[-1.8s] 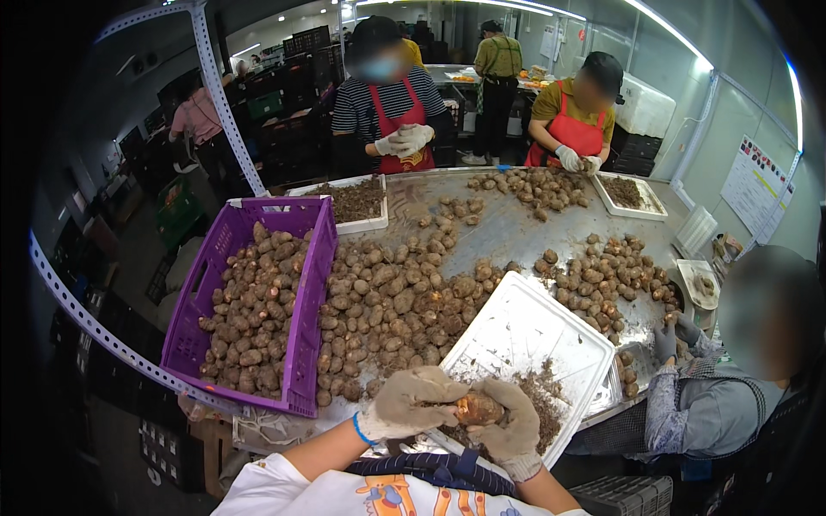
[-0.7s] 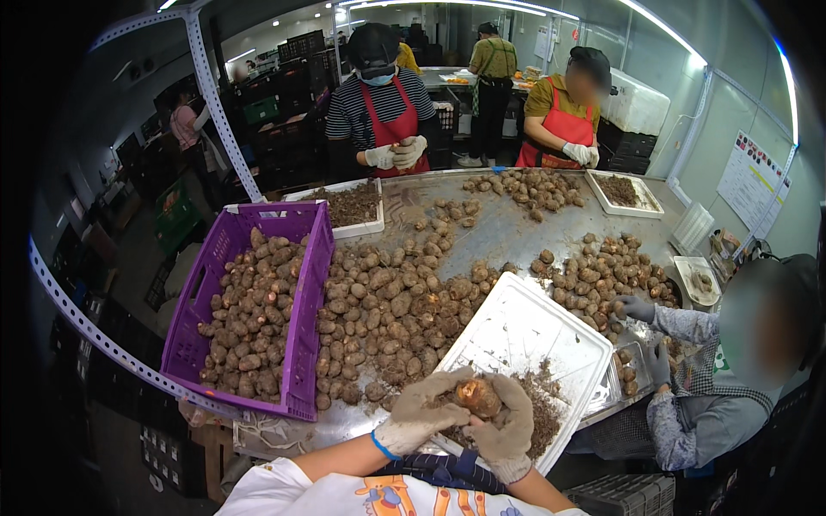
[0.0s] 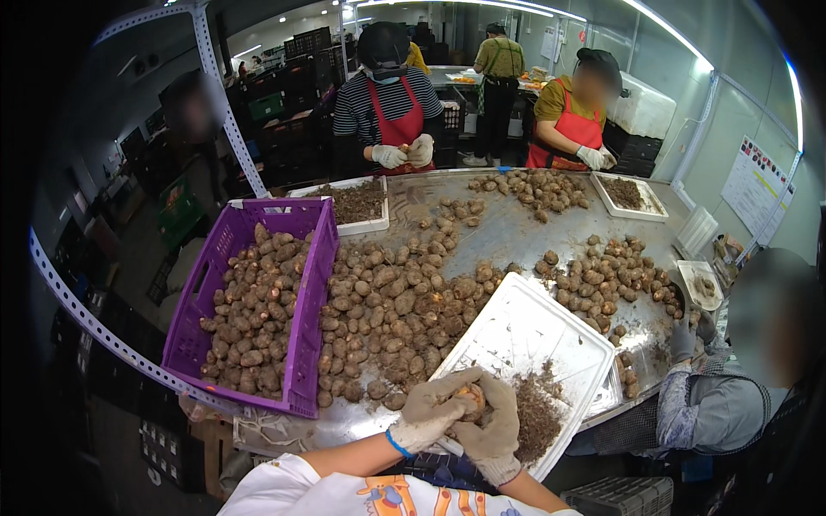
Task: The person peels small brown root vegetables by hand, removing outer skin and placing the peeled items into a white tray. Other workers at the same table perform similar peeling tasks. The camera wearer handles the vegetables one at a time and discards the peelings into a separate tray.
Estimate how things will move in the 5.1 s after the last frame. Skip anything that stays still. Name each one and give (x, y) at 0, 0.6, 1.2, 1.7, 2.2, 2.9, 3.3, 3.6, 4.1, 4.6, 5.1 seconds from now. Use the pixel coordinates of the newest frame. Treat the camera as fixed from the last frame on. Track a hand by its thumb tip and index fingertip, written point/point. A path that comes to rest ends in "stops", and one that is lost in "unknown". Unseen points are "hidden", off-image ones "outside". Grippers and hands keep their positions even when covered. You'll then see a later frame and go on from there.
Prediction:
brown taro root: (470, 402) (472, 404) (458, 411) (595, 305) hidden hidden hidden hidden hidden hidden hidden
brown taro root: hidden hidden hidden hidden hidden (404, 337) (445, 378) (451, 392) (447, 393) (453, 396) (461, 392)
left hand: (467, 402)/(475, 375) (459, 399)/(463, 383) (444, 376)/(446, 374) (379, 353)/(386, 360) (361, 332)/(357, 317) (399, 315)/(408, 323) (421, 348)/(433, 363) (462, 395)/(462, 377) (449, 389)/(457, 382) (460, 402)/(470, 384) (450, 381)/(452, 373)
right hand: (455, 414)/(484, 378) (456, 417)/(489, 381) (481, 420)/(455, 391) (616, 301)/(598, 293) (529, 332)/(506, 325) (462, 393)/(470, 365) (448, 393)/(455, 358) (445, 410)/(449, 375) (449, 412)/(442, 388) (463, 415)/(442, 392) (448, 401)/(461, 375)

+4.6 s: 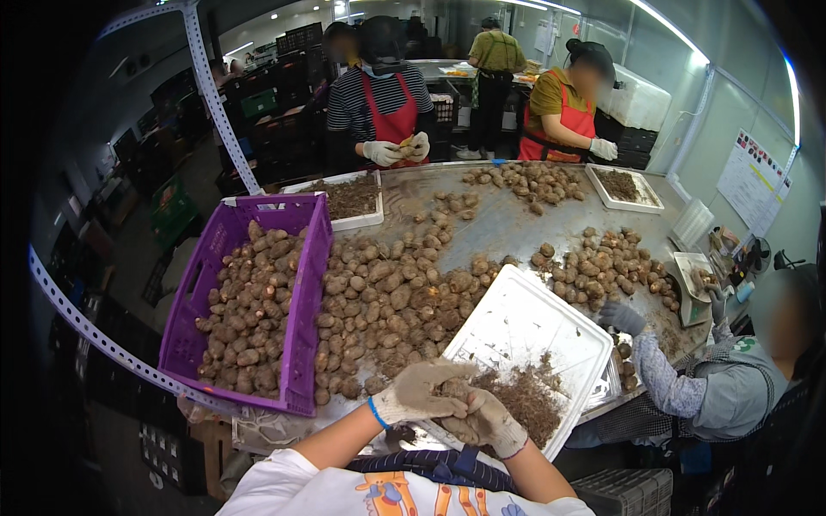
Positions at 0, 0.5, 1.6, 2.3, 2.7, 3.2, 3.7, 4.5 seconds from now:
left hand: (460, 398)/(470, 380) (449, 377)/(451, 368) (436, 381)/(434, 379) (445, 378)/(442, 391) (446, 369)/(459, 380) (472, 368)/(475, 385) (450, 371)/(469, 384) (460, 382)/(472, 395)
right hand: (463, 411)/(441, 388) (448, 397)/(460, 370) (435, 382)/(444, 385) (452, 373)/(446, 377) (442, 410)/(451, 379) (464, 393)/(458, 379) (461, 406)/(470, 381) (456, 410)/(449, 399)

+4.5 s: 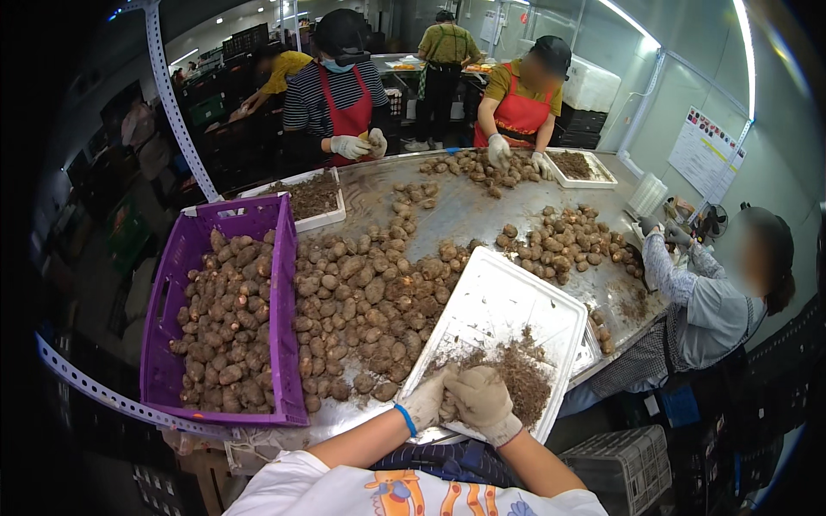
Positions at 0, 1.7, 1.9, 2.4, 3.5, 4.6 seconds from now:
brown taro root: (450, 387) (447, 377) (452, 383) (450, 382) (458, 366) (452, 362)
left hand: (450, 366)/(465, 376) (444, 354)/(457, 363) (449, 354)/(457, 365) (445, 354)/(460, 362) (439, 352)/(461, 354) (434, 346)/(460, 344)
right hand: (455, 392)/(447, 382) (476, 374)/(476, 357) (454, 377)/(456, 360) (460, 377)/(457, 364) (462, 371)/(455, 369) (489, 360)/(486, 350)

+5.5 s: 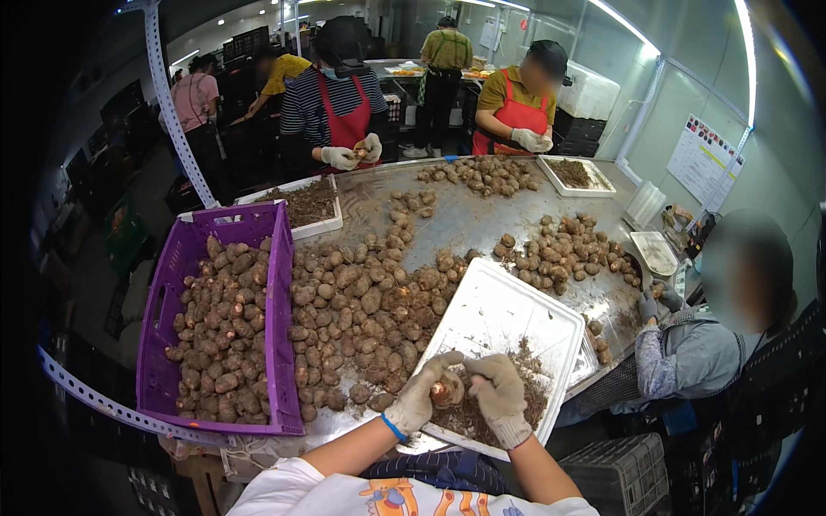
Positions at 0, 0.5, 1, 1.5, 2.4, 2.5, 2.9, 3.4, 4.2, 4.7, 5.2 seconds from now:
left hand: (434, 363)/(458, 360) (433, 357)/(463, 366) (435, 363)/(458, 363) (432, 365)/(452, 360) (446, 396)/(451, 371) (447, 396)/(452, 371) (455, 398)/(453, 368) (441, 378)/(455, 375) (437, 368)/(462, 380) (452, 380)/(464, 384) (435, 366)/(454, 370)
right hand: (472, 377)/(466, 369) (460, 390)/(462, 375) (454, 390)/(465, 368) (472, 381)/(477, 368) (479, 376)/(476, 370) (480, 375)/(480, 366) (478, 378)/(478, 371) (481, 375)/(484, 360) (460, 391)/(460, 360) (463, 392)/(457, 366) (449, 403)/(461, 371)

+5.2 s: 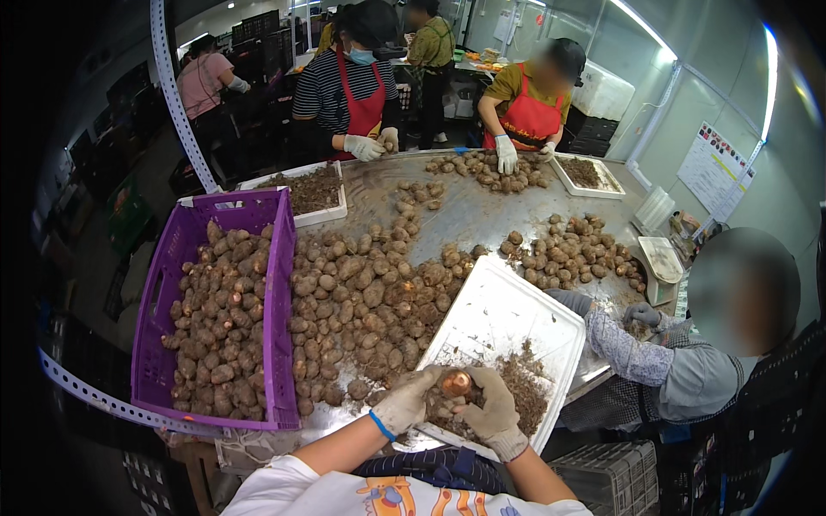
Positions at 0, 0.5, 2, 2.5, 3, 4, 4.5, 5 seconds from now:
large white foam tray: (498, 357) (498, 357) (373, 323) (371, 325) (370, 332) (496, 359) (544, 405) (513, 426)
large heap of taro roots: (366, 301) (366, 301) (466, 292) (437, 277) (450, 268) (377, 298) (372, 310) (375, 304)
left hand: (439, 367)/(457, 371) (447, 377)/(456, 376) (299, 399)/(293, 391) (303, 406)/(296, 399) (300, 409)/(292, 405) (435, 403)/(410, 394) (460, 407)/(471, 381) (438, 367)/(451, 353)
right hand: (451, 406)/(465, 374) (464, 388)/(472, 370) (487, 336)/(507, 313) (427, 338)/(430, 308) (475, 275)/(482, 252) (576, 347)/(578, 318) (618, 433)/(629, 409) (572, 467)/(592, 446)

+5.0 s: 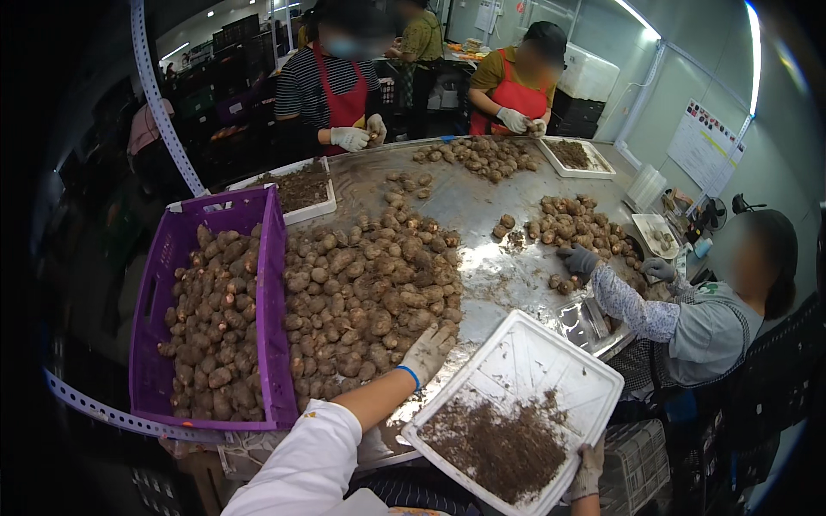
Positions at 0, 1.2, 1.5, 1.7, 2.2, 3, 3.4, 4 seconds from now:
brown taro root: hidden hidden (400, 401) (457, 415) stops
large white foam tray: (519, 413) (489, 389) (496, 382) stops
left hand: (437, 356)/(450, 342) (370, 420)/(363, 393) (398, 406)/(400, 390) (450, 410)/(456, 404) (456, 406)/(459, 404) (455, 384)/(464, 402) (460, 390)/(477, 402) (459, 389)/(467, 402)
right hand: (582, 451)/(600, 428) (554, 419)/(566, 400) (528, 426)/(553, 389) (453, 434)/(461, 389) (458, 429)/(463, 398) (466, 411)/(473, 380) (478, 397)/(473, 397) (475, 388)/(468, 389)

